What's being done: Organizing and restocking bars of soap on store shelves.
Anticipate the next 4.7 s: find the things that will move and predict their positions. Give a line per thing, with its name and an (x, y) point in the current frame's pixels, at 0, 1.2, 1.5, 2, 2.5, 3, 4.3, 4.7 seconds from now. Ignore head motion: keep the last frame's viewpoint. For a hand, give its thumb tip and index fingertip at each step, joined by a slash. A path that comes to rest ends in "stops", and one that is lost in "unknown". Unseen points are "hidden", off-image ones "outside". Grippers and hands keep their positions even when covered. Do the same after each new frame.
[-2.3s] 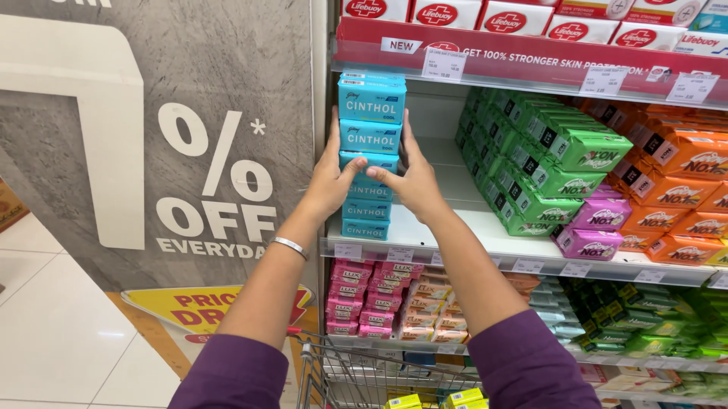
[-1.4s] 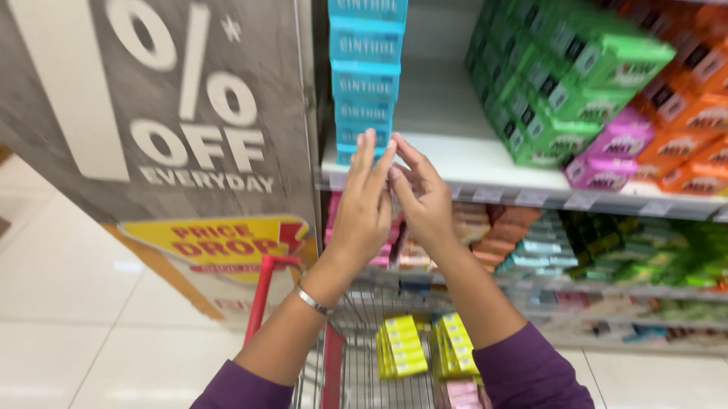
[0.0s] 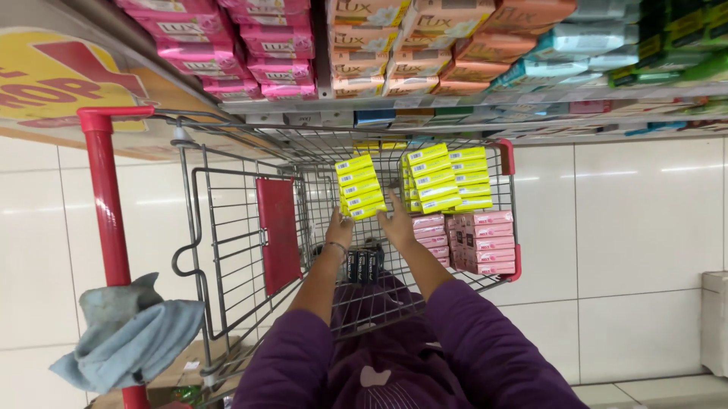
yellow Cinthol soap multipack: (359, 187) (368, 242) (370, 243) (361, 248) (360, 249) (365, 248) (362, 239) (365, 237)
left hand: (352, 221)/(336, 207) (351, 239)/(353, 241) (356, 238)/(356, 247) (339, 236)/(344, 255) (338, 236)/(345, 252) (344, 238)/(347, 247) (343, 235)/(339, 230) (346, 236)/(333, 220)
right hand: (377, 213)/(391, 191) (377, 254)/(382, 218) (369, 267)/(386, 215) (388, 251)/(387, 214) (384, 258)/(384, 218) (376, 260)/(386, 223) (372, 257)/(382, 224) (377, 256)/(391, 223)

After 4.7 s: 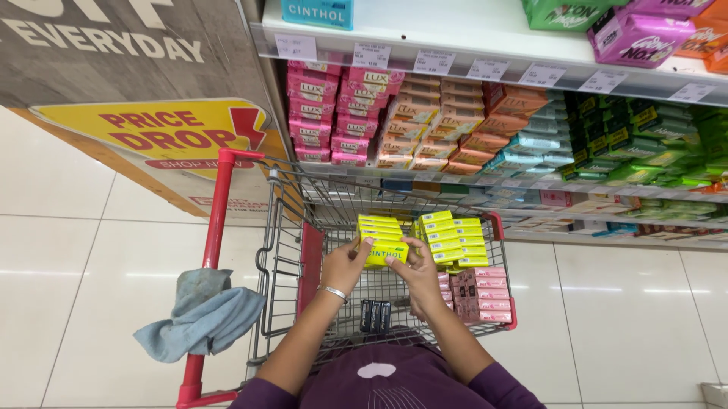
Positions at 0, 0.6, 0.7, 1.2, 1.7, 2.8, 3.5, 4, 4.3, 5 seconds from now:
yellow Cinthol soap multipack: (383, 244) (419, 185) (419, 180) (430, 86) (411, 19) outside (387, 2) stops
yellow Cinthol soap multipack: (378, 233) (378, 233) (378, 233) (378, 233) (378, 233) (378, 233) (378, 233) (378, 233) (390, 199) (392, 209)
left hand: (371, 241)/(359, 238) (402, 194)/(378, 143) (401, 191)/(385, 151) (407, 142)/(379, 71) (389, 69)/(366, 26) (387, 93)/(383, 53) (405, 221)/(409, 184) (364, 282)/(348, 267) (375, 274)/(361, 261) (368, 266)/(363, 265)
right hand: (390, 260)/(401, 239) (420, 219)/(441, 193) (420, 215)/(440, 189) (424, 142)/(454, 108) (407, 76)/(434, 41) (407, 52)/(429, 9) (404, 203)/(407, 180) (383, 277)/(397, 263) (386, 270)/(387, 261) (389, 262)/(387, 261)

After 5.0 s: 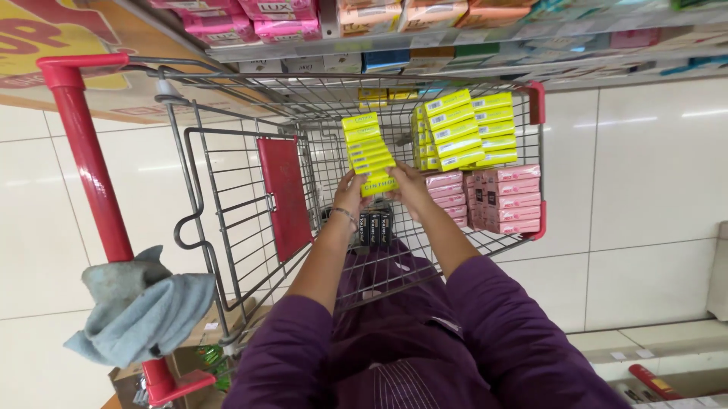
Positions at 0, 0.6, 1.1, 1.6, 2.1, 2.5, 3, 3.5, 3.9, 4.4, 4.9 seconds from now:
yellow Cinthol soap multipack: (373, 168) (368, 226) (362, 235) (363, 239) (364, 230) (369, 217) (369, 171) outside hidden hidden hidden
left hand: (364, 175)/(359, 170) (351, 212)/(358, 212) (342, 221)/(352, 223) (342, 223)/(352, 225) (346, 215)/(339, 197) (355, 214)/(341, 186) (348, 184)/(327, 134) (316, 95)/outside unknown
right hand: (390, 168)/(388, 164) (374, 239)/(378, 204) (389, 237)/(387, 202) (389, 243)/(389, 206) (379, 240)/(380, 206) (385, 231)/(389, 193) (395, 202)/(402, 149) (452, 111)/outside unknown

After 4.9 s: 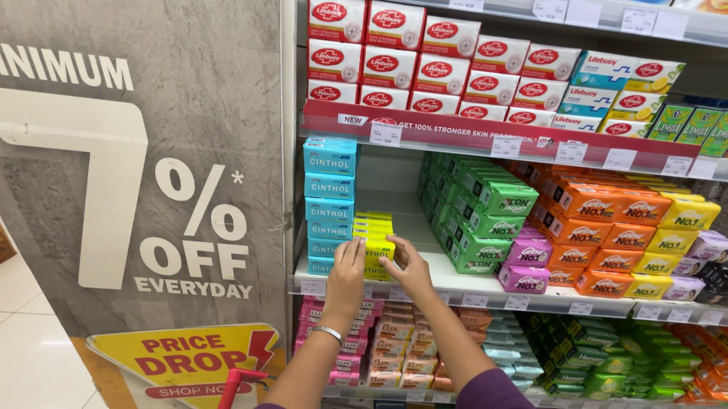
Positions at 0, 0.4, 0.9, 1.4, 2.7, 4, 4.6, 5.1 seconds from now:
yellow Cinthol soap multipack: outside outside outside outside outside outside outside (365, 405)
left hand: (358, 264)/(361, 239) (375, 285)/(378, 256) (397, 403)/(401, 364) outside outside outside outside (361, 408)/(354, 408)
right hand: (382, 260)/(388, 238) (387, 281)/(391, 253) (402, 401)/(406, 363) outside outside outside outside outside/(376, 399)

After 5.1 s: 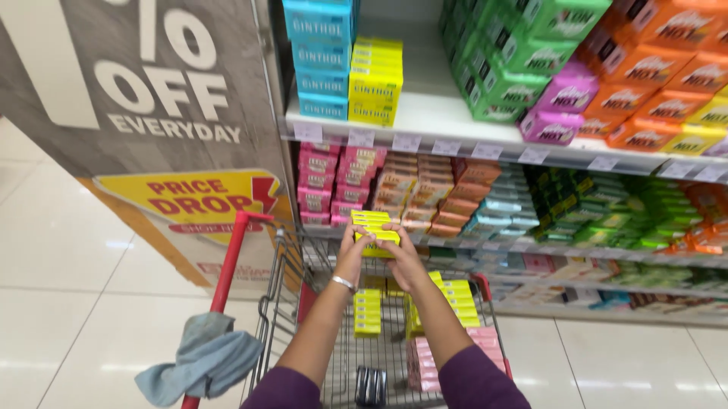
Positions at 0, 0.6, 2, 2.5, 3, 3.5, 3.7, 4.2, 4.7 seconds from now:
yellow Cinthol soap multipack: (374, 233) (393, 98) (388, 57) stops
yellow Cinthol soap multipack: (367, 311) (367, 311) (367, 311) (367, 311) (367, 311) (367, 311) (367, 311) (367, 311) (380, 240)
left hand: (370, 235)/(364, 235) (397, 129)/(374, 116) (378, 109)/(365, 67) (381, 114)/(365, 73) (388, 138)/(375, 101) (386, 268)/(388, 245) (375, 303)/(372, 285) (365, 326)/(348, 323) (365, 318)/(365, 319)
right hand: (381, 242)/(385, 229) (390, 138)/(406, 106) (382, 69)/(407, 38) (382, 68)/(406, 36) (399, 113)/(417, 80) (387, 256)/(387, 239) (378, 294)/(384, 280) (379, 310)/(393, 311) (384, 310)/(382, 315)

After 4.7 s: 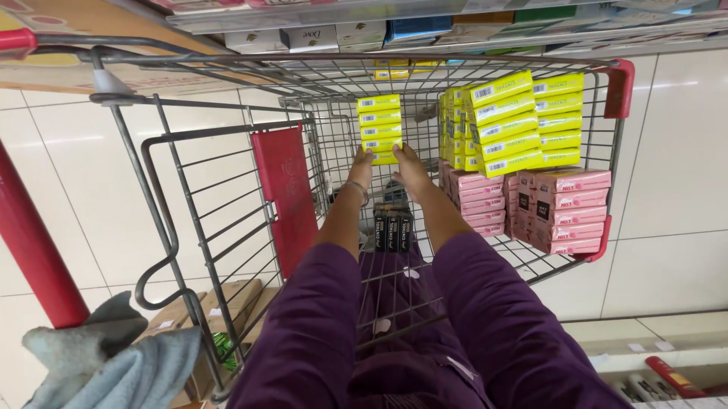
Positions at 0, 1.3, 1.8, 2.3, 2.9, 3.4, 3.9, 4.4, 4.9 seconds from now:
yellow Cinthol soap multipack: (380, 128) (373, 253) (364, 252) (292, 301) hidden hidden hidden hidden hidden
left hand: (370, 148)/(371, 143) (357, 210)/(361, 215) (349, 201)/(354, 205) (282, 232)/(270, 191) unknown
right hand: (396, 146)/(394, 143) (395, 214)/(387, 217) (387, 206)/(383, 209) (365, 232)/(362, 168) unknown

